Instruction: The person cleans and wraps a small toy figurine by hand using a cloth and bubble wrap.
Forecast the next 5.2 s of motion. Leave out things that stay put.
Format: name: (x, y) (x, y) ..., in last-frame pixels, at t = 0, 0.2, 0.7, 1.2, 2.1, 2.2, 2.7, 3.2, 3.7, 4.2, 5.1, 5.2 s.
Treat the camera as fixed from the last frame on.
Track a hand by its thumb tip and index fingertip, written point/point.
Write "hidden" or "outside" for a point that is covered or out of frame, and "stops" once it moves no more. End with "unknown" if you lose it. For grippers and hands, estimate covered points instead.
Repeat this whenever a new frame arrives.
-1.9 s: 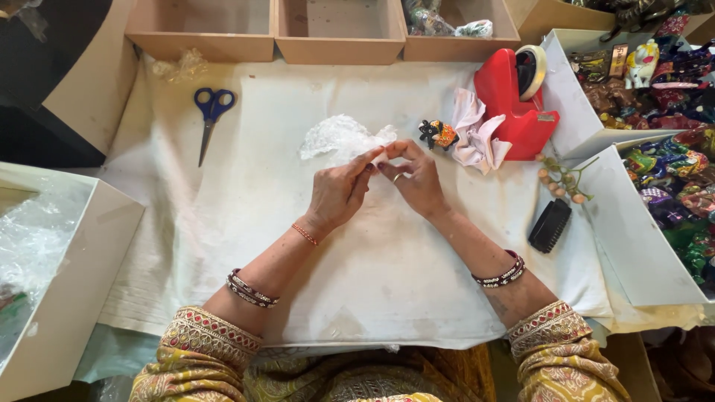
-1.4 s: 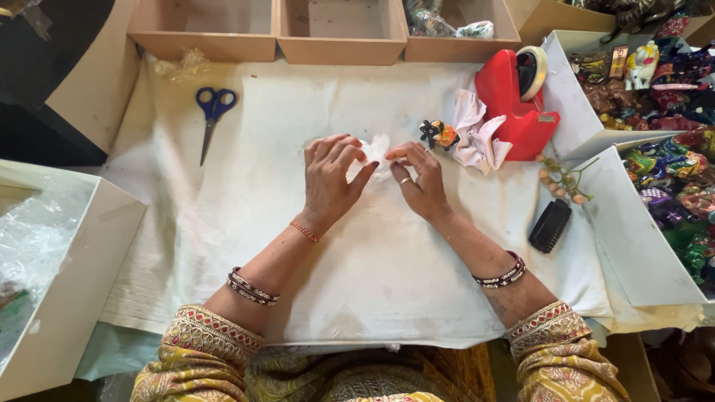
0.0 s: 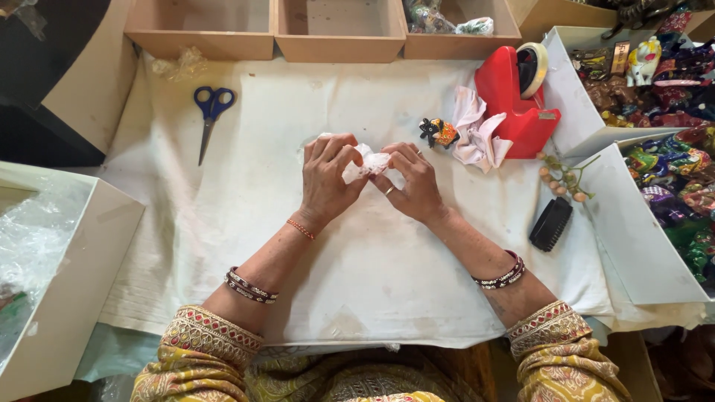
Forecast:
clear bubble wrap sheet: (368, 162) (369, 163) (375, 155) (379, 163) (361, 155) (363, 154) (362, 152) (382, 157) (386, 160) (380, 175) (370, 174) (369, 174)
left hand: (364, 169)/(357, 162) (365, 168)/(357, 162) (366, 161)/(359, 153) (365, 155)/(362, 153) (354, 146)/(345, 146) (353, 144)/(346, 151) (347, 145)/(331, 132) (368, 156)/(365, 138) (366, 160)/(360, 155) (364, 155)/(374, 154) (340, 141)/(344, 151) (335, 138)/(341, 148)
right hand: (374, 176)/(389, 168) (376, 172)/(386, 167) (383, 161)/(388, 154) (402, 153)/(397, 144) (395, 159)/(389, 151) (397, 153)/(394, 148) (387, 163)/(399, 153) (396, 159)/(386, 152) (406, 149)/(397, 151) (383, 175)/(388, 164) (393, 162)/(393, 169) (396, 162)/(394, 171)

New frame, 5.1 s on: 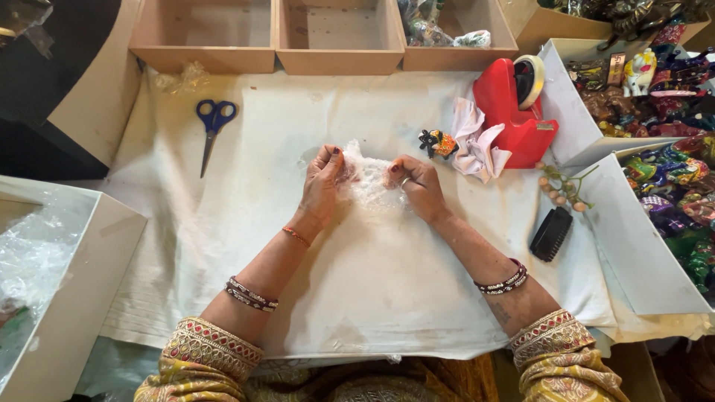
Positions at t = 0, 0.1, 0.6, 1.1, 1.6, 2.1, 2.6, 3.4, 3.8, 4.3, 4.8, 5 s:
clear bubble wrap sheet: (368, 181) (366, 181) (375, 188) (370, 185) (367, 191) (370, 191) (378, 200) (378, 201) (386, 198) (374, 187) (377, 192) (381, 193)
left hand: (338, 149)/(342, 159) (333, 146)/(339, 156) (362, 165)/(366, 169) (352, 158)/(356, 159) (344, 150)/(348, 156) (343, 155)/(351, 168) (375, 185)/(372, 190) (373, 181)/(370, 173) (372, 178)/(373, 174) (349, 153)/(351, 142) (368, 170)/(359, 173) (374, 176)/(357, 180)
right hand: (391, 169)/(390, 176) (393, 169)/(392, 178) (381, 184)/(375, 170) (388, 171)/(378, 169) (379, 177)/(377, 178) (388, 168)/(392, 167) (386, 172)/(386, 169) (382, 175)/(384, 170) (396, 170)/(391, 166) (390, 166)/(389, 167) (391, 171)/(387, 161) (383, 177)/(386, 173)

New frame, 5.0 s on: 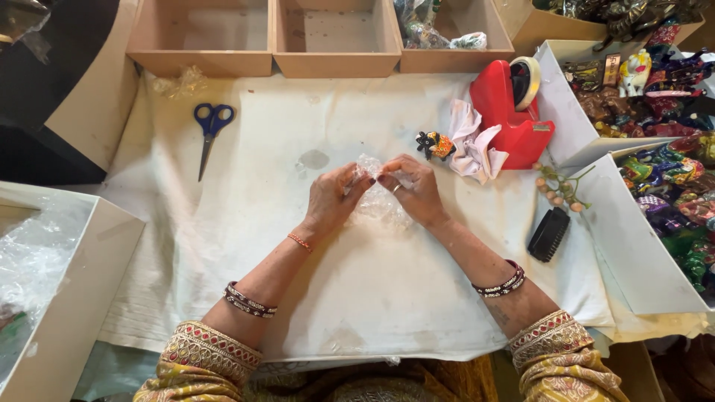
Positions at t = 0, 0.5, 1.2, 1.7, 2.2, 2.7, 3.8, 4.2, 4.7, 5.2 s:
clear bubble wrap sheet: (378, 194) (382, 192) (371, 195) (380, 178) (368, 170) (371, 165) (346, 162) (356, 154) (371, 167) (372, 169)
left hand: (371, 177)/(354, 182) (373, 181)/(359, 184) (345, 157)/(350, 160) (367, 178)/(361, 150) (339, 152)/(340, 141) (316, 142)/(321, 137) (310, 146)/(300, 131) (313, 159)/(313, 141) (328, 181)/(352, 167) (350, 188)/(359, 183)
right hand: (379, 178)/(383, 174) (399, 161)/(395, 168) (383, 175)/(380, 171) (405, 150)/(405, 154) (402, 151)/(403, 139) (411, 150)/(417, 137) (377, 202)/(360, 178) (406, 163)/(397, 152) (375, 185)/(373, 180) (368, 195)/(371, 191)

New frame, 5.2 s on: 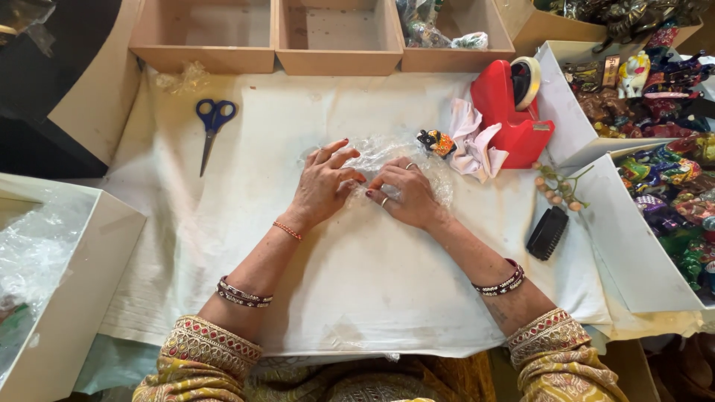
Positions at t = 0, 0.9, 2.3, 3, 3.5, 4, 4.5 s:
clear bubble wrap sheet: (374, 168) (365, 165) (361, 155) (374, 167) (361, 164) (364, 161) (360, 167)
left hand: (352, 186)/(361, 181) (340, 187)/(350, 191) (330, 150)/(333, 140) (325, 149)/(325, 141) (313, 149)/(305, 136) (383, 204)/(391, 172) (331, 162)/(314, 137)
right hand: (370, 193)/(374, 189) (402, 161)/(394, 154) (392, 177)/(391, 169) (418, 148)/(428, 135) (382, 187)/(382, 162) (382, 198)/(382, 160) (380, 199)/(378, 164)

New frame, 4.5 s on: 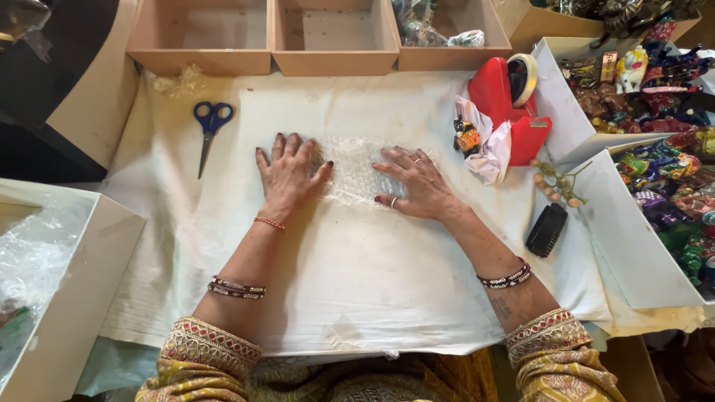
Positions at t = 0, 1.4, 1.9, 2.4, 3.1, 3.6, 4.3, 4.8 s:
clear bubble wrap sheet: (357, 170) (360, 203) (358, 201) (358, 200) (359, 203) (358, 205) (362, 193) (358, 179)
left hand: (329, 166)/(312, 141) (343, 157)/(338, 156) (333, 153)/(324, 151) (309, 141)/(306, 127) (349, 179)/(363, 155) (355, 178)/(363, 156) (350, 178)/(343, 157) (363, 190)/(356, 158)
right hand: (378, 202)/(375, 167) (372, 213)/(356, 189) (370, 216)/(355, 193) (369, 216)/(355, 191) (362, 214)/(359, 182) (361, 216)/(361, 184) (394, 170)/(391, 160) (371, 194)/(368, 163)

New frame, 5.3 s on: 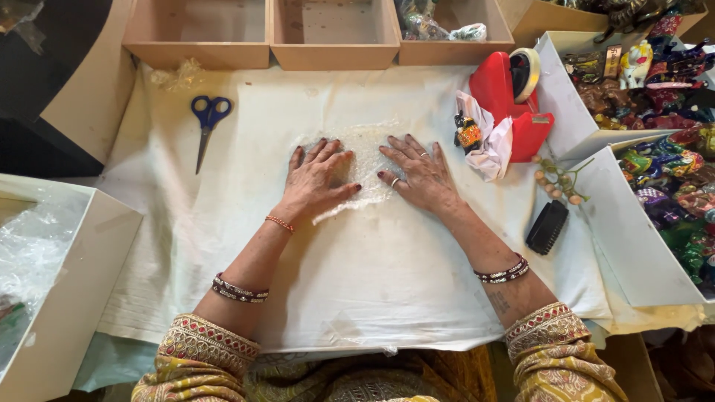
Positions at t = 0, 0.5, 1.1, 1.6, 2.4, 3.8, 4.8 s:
clear bubble wrap sheet: (362, 165) (362, 166) (362, 164) (361, 163) (365, 163) (385, 148) (360, 148)
left hand: (358, 191)/(348, 154) (360, 193)/(352, 156) (360, 193)/(353, 156) (361, 193)/(344, 149) (347, 186)/(345, 155) (359, 175)/(357, 149) (334, 168)/(315, 122)
right hand: (381, 176)/(382, 148) (380, 184)/(380, 153) (381, 171)/(389, 150) (383, 174)/(384, 154) (397, 172)/(394, 148) (429, 133)/(422, 149) (396, 157)/(403, 131)

